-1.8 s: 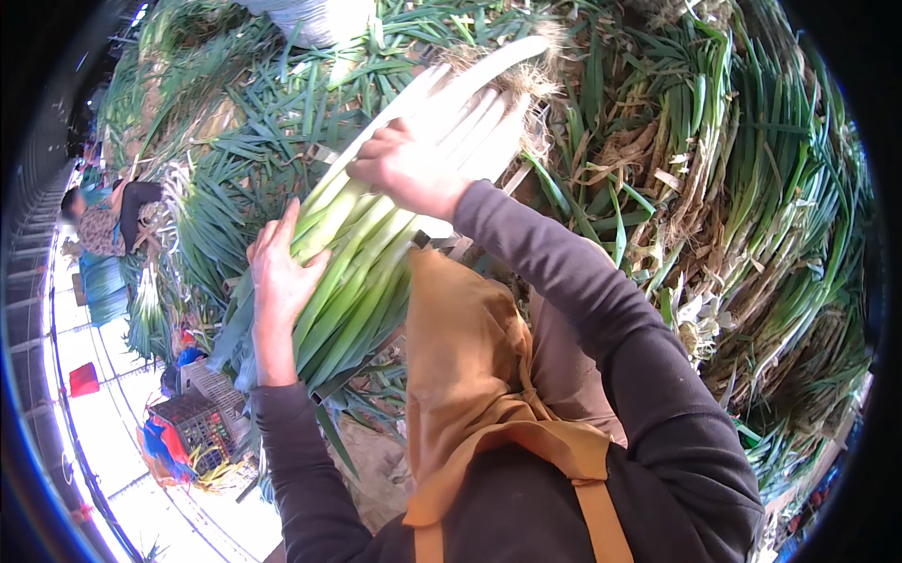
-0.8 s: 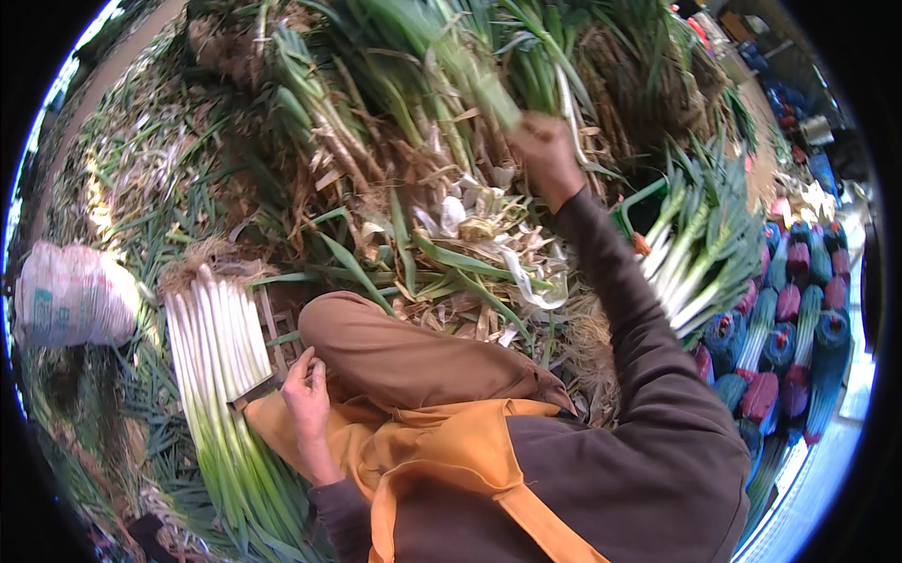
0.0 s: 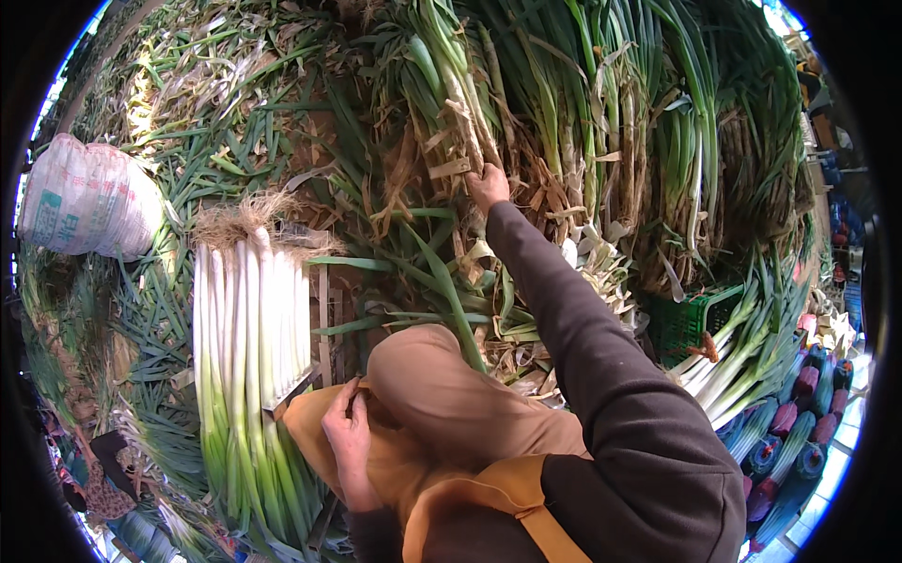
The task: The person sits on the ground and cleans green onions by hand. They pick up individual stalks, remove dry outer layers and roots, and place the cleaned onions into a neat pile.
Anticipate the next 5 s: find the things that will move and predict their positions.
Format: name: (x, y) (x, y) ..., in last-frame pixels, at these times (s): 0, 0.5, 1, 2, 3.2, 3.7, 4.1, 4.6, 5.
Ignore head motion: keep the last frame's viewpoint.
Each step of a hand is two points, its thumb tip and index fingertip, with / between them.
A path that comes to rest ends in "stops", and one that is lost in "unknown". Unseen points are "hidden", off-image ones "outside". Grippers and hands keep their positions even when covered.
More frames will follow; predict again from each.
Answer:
long green onion with fanned leaves: (459, 99) (526, 268) (493, 339) (337, 452) outside (333, 478) (335, 509) (209, 448) (296, 494)
left hand: (359, 394)/(355, 381) (437, 278)/(442, 260) (492, 305)/(511, 294) (338, 524)/(363, 523) (366, 553)/(409, 529) (347, 465)/(355, 452) outside/(500, 515) (186, 550)/(213, 541) outside/(320, 555)
right hand: (470, 175)/(479, 172) (574, 398)/(561, 393) (563, 439)/(532, 416) (576, 301)/(573, 289) (513, 514)/(472, 499) (508, 444)/(492, 415) (518, 468)/(484, 419) (584, 310)/(585, 296) (467, 463)/(443, 441)

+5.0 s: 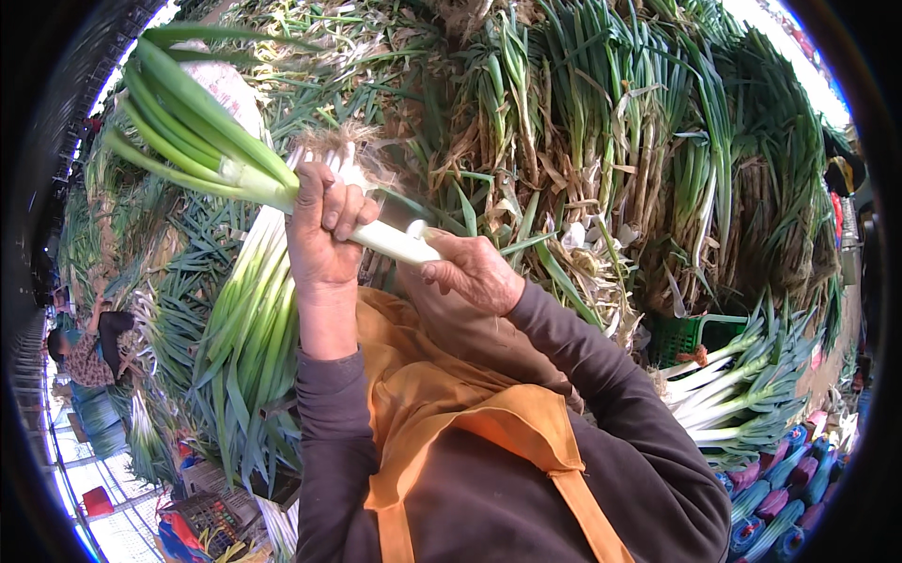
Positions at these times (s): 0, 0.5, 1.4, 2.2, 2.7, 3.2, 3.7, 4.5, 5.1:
long green onion with fanned leaves: (317, 208) (319, 250) (237, 243) (289, 301) (276, 310) (257, 275) (276, 267) (285, 253) (286, 243)
left hand: (294, 174)/(324, 181) (280, 260)/(319, 257) (196, 202)/(215, 177) (216, 282)/(227, 258) (185, 465)/(186, 463) (260, 313)/(241, 290) (261, 295)/(251, 286) (297, 310)/(265, 278) (292, 302)/(260, 274)
right hand: (437, 263)/(426, 254) (439, 285)/(413, 301) (618, 328)/(622, 326) (463, 315)/(436, 288) (338, 237)/(319, 235) (305, 213)/(287, 209) (313, 209)/(305, 204) (310, 210)/(305, 205) (305, 210)/(302, 204)

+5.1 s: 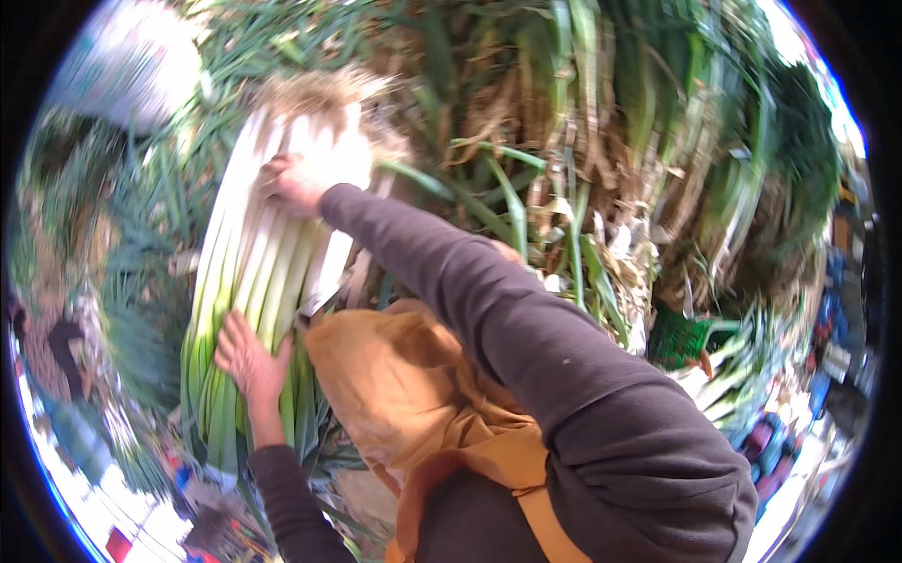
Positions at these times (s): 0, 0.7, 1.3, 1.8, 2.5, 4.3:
thick green onion with broad leaves: hidden (646, 127) (641, 154) (603, 124) (609, 126) (558, 84)
left hand: (284, 339)/(231, 311) (267, 347)/(221, 314) (265, 343)/(218, 311) (268, 336)/(219, 307) (275, 339)/(224, 309) (632, 357)/(621, 319)
right hand: (279, 204)/(271, 193) (614, 183)/(616, 182) (614, 209)/(618, 211) (578, 206)/(580, 210) (576, 208)/(573, 205) (565, 243)/(581, 233)

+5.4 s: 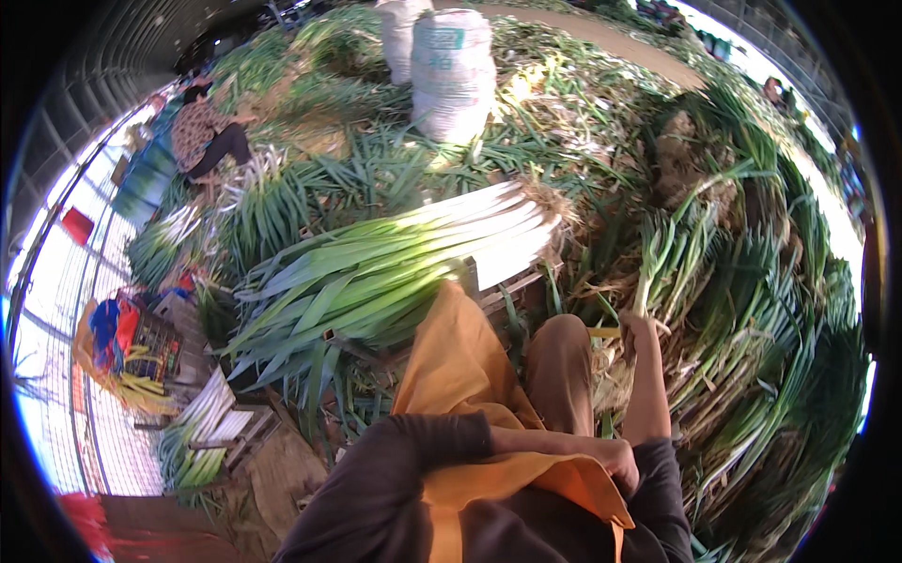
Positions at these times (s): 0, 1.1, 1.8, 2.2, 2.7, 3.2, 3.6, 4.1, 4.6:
thick green onion with broad leaves: (644, 289) (633, 314) (641, 304) (641, 319) (608, 308) (576, 290) (576, 372) (474, 353) (544, 343)
left hand: (606, 516)/(606, 506) (599, 346)/(610, 329) (633, 289)/(641, 295) (611, 388)/(610, 387) (619, 335)/(615, 337) (582, 288)/(598, 272) (599, 386)/(590, 370) (439, 352)/(410, 349) (543, 347)/(523, 333)
right hand: (618, 326)/(620, 332) (590, 390)/(604, 378) (602, 398)/(611, 384) (602, 409)/(603, 398) (578, 393)/(588, 380) (608, 379)/(600, 367) (649, 351)/(645, 353) (683, 419)/(693, 421) (575, 369)/(587, 322)

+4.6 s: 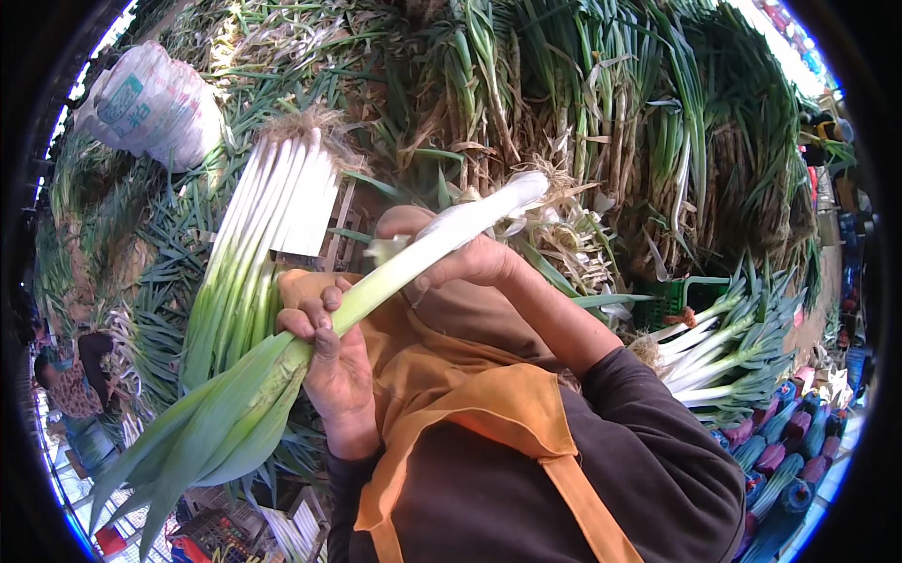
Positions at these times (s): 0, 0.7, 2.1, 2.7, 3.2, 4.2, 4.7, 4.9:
thick green onion with broad leaves: (352, 305) (325, 388) (316, 208) (295, 224) (309, 214) (173, 297) (224, 296) (272, 297)
left hand: (334, 337)/(311, 334) (352, 423)/(322, 423) (301, 185)/(321, 180) (285, 191)/(295, 183) (275, 187)/(284, 177) (119, 297)/(124, 279) (179, 295)/(185, 288) (240, 284)/(240, 277)
right hand: (420, 280)/(392, 221) (603, 205)/(604, 200) (489, 223)/(491, 218) (369, 340)/(356, 338) (358, 248)/(360, 219) (616, 299)/(619, 295) (472, 240)/(464, 237) (541, 229)/(537, 227)

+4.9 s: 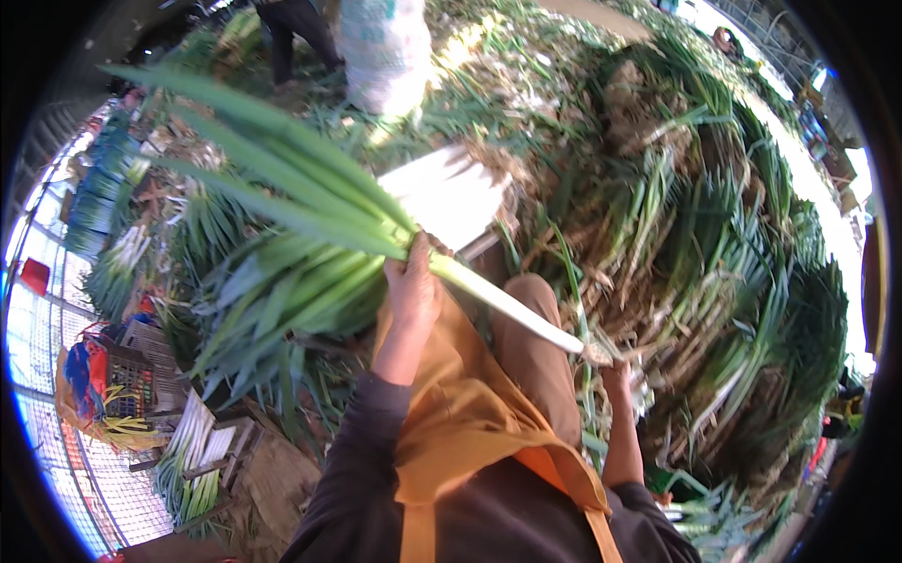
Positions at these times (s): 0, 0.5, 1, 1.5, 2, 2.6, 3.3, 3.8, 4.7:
thick green onion with broad leaves: (434, 262) (336, 250) (377, 276) (377, 257) (372, 204) (370, 213) (362, 218) (371, 213) (371, 213)
left hand: (421, 232)/(421, 227) (312, 222)/(315, 212) (339, 268)/(345, 257) (364, 282)/(357, 252) (359, 219)/(356, 207) (358, 234)/(352, 223) (261, 239)/(246, 245) (348, 222)/(339, 228) (352, 220)/(344, 227)
right hand: (605, 368)/(603, 365) (642, 475)/(647, 476) (494, 296)/(487, 268) (480, 253)/(471, 236) (444, 191)/(437, 182) (440, 185)/(441, 183) (437, 184)/(438, 184) (435, 183)/(437, 183) (415, 205)/(418, 191)

